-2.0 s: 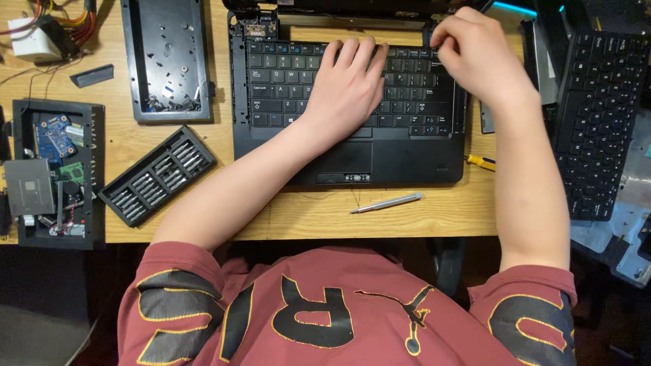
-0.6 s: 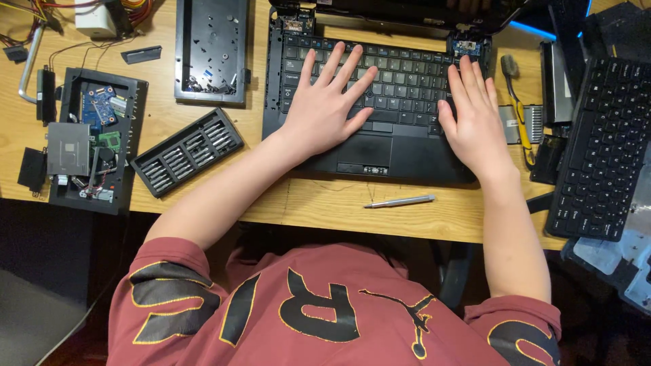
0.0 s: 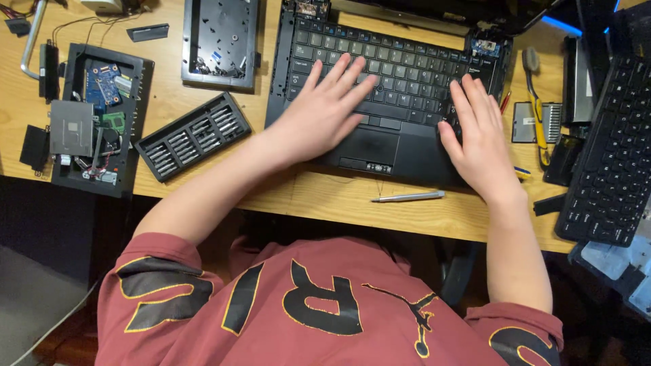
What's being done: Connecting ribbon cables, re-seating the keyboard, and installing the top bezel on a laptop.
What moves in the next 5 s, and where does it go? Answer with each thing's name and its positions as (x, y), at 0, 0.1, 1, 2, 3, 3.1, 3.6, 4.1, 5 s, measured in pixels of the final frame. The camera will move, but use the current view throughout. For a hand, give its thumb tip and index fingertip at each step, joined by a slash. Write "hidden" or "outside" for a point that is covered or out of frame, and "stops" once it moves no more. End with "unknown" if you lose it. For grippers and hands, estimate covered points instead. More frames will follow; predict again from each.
silver precision screwdriver: (409, 197) (409, 197) (409, 197) (398, 198) (387, 174) (381, 168) (383, 172) (385, 172) (381, 161)
left hand: (360, 123)/(372, 84) (345, 119)/(361, 87) (326, 97)/(337, 57) (349, 184)/(359, 139) (348, 176)/(354, 169) (342, 167)/(350, 158) (338, 176)/(342, 166) (342, 175)/(350, 164) (214, 162)/(179, 124)
right hand: (442, 127)/(454, 89) (442, 128)/(449, 93) (429, 141)/(432, 112) (408, 211)/(408, 196) (402, 171)/(397, 167) (390, 170)/(388, 164) (395, 167)/(391, 156) (397, 174)/(393, 160) (393, 171)/(385, 155)

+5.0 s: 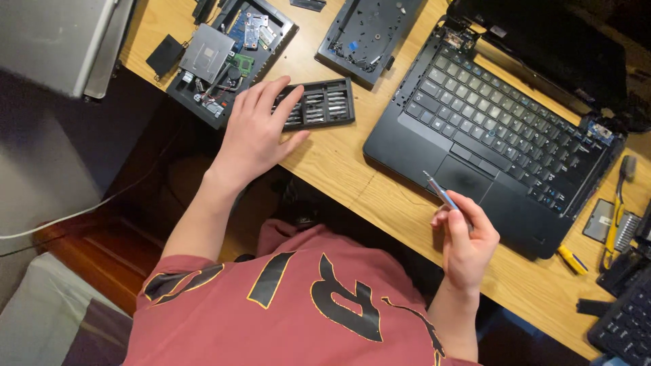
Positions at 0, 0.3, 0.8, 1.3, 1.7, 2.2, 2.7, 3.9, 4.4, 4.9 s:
silver precision screwdriver: (446, 198) (442, 210) (433, 212) (431, 212) (471, 204) (481, 197) (481, 199) (483, 201) (485, 201) (502, 207)
tiny screw: hidden hidden hidden hidden (439, 126) (452, 155) (449, 162) (448, 162) (454, 160) (469, 166)
left hand: (304, 134)/(298, 89) (317, 135)/(309, 89) (362, 55)/(360, 46) (375, 44)/(371, 39) (431, 120)/(439, 133) (447, 149)/(449, 157) (442, 160)/(445, 159) (439, 160)/(454, 158) (442, 159)/(460, 157) (452, 154)/(469, 151)
right hand: (454, 211)/(451, 195) (452, 215)/(453, 206) (435, 216)/(439, 210) (436, 217)/(439, 210) (485, 211)/(487, 206) (494, 201)/(502, 197) (481, 204)/(501, 198) (481, 205)/(503, 200) (485, 206)/(504, 204) (505, 211)/(522, 212)

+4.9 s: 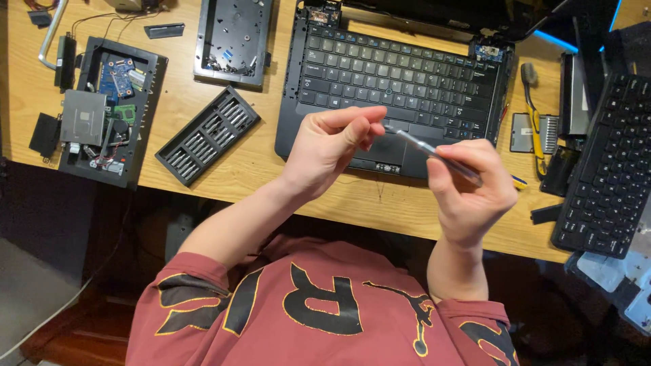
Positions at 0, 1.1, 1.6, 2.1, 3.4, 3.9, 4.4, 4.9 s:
silver precision screwdriver: (432, 153) (551, 47) (546, 45) (526, 43) (532, 35) (528, 39) (516, 46) (501, 101)
tiny screw: (386, 126) (501, 52) hidden hidden hidden hidden hidden hidden
left hand: (361, 122)/(380, 110) (465, 103)/(481, 68) (465, 103)/(480, 70) (465, 103)/(481, 69) (465, 102)/(482, 68) (464, 105)/(480, 73) (465, 105)/(480, 72) (465, 104)/(485, 68)
right hand: (433, 157)/(449, 151) (549, 52)/(553, 39) (543, 51)/(548, 36) (520, 47)/(534, 29) (529, 42)/(537, 27) (526, 42)/(533, 31) (522, 38)/(539, 30) (532, 40)/(539, 31)

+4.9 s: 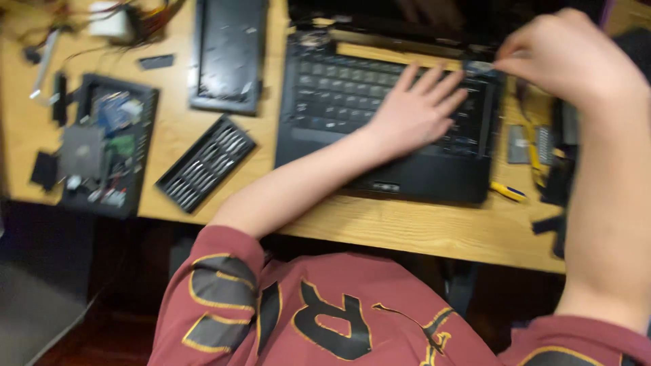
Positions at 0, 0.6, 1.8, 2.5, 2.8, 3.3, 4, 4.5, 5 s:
silver precision screwdriver: (478, 122) (469, 182) (455, 176) (407, 203) (407, 205) (409, 211) (413, 208) (417, 187) (361, 46)
tiny screw: hidden hidden hidden (373, 192) (372, 194) (379, 206) (381, 209) (373, 185) (320, 64)
left hand: (445, 125)/(460, 92) (292, 170)/(286, 169) (245, 91)/(238, 89) (364, 189)/(372, 187) (364, 192)/(371, 189) (373, 210)/(376, 204) (376, 214)/(375, 204) (363, 194)/(361, 165) (344, 112)/(324, 73)
right hand: (500, 65)/(505, 56) (468, 185)/(475, 182) (457, 175)/(458, 169) (419, 211)/(420, 203) (416, 214)/(418, 205) (419, 214)/(421, 206) (421, 207)/(425, 205) (432, 185)/(437, 183) (364, 46)/(360, 36)

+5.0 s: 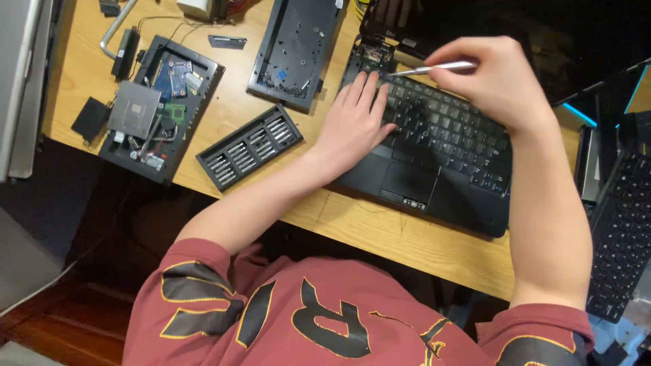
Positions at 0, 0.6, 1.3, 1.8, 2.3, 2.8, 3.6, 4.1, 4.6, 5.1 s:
silver precision screwdriver: (433, 68) (402, 40) (402, 41) (384, 43) hidden hidden hidden hidden hidden (470, 116)
left hand: (391, 127)/(383, 84) (388, 127)/(384, 85) (389, 128)/(386, 86) (391, 129)/(387, 88) (388, 129)/(385, 88) (387, 126)/(388, 85) (386, 127)/(385, 86) (385, 127)/(383, 85) (386, 126)/(382, 83) (386, 140)/(396, 105)
right hand: (437, 70)/(435, 59) (403, 49)/(405, 39) (402, 50)/(403, 40) (383, 54)/(384, 37) (394, 58)/(392, 40) (386, 40)/(397, 29) (385, 45)/(392, 39) (385, 46)/(404, 36) (380, 48)/(389, 31) (473, 128)/(474, 115)

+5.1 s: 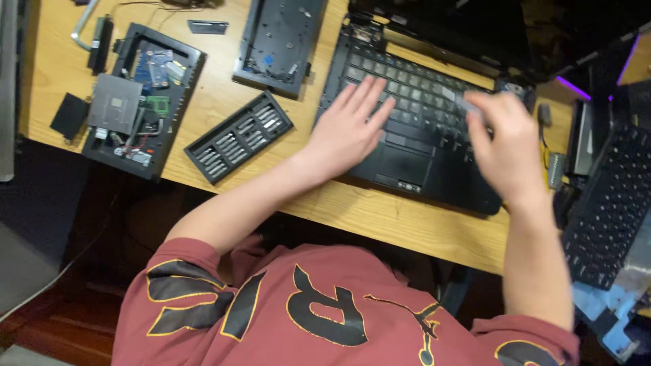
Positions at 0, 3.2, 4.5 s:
silver precision screwdriver: (466, 105) (516, 233) (516, 233)
black plastic keyboard bezel: hidden outside (475, 53)
left hand: (380, 130)/(389, 94) (399, 209)/(420, 191) (361, 33)/(366, 6)
right hand: (469, 115)/(470, 102) outside (555, 123)/(580, 96)

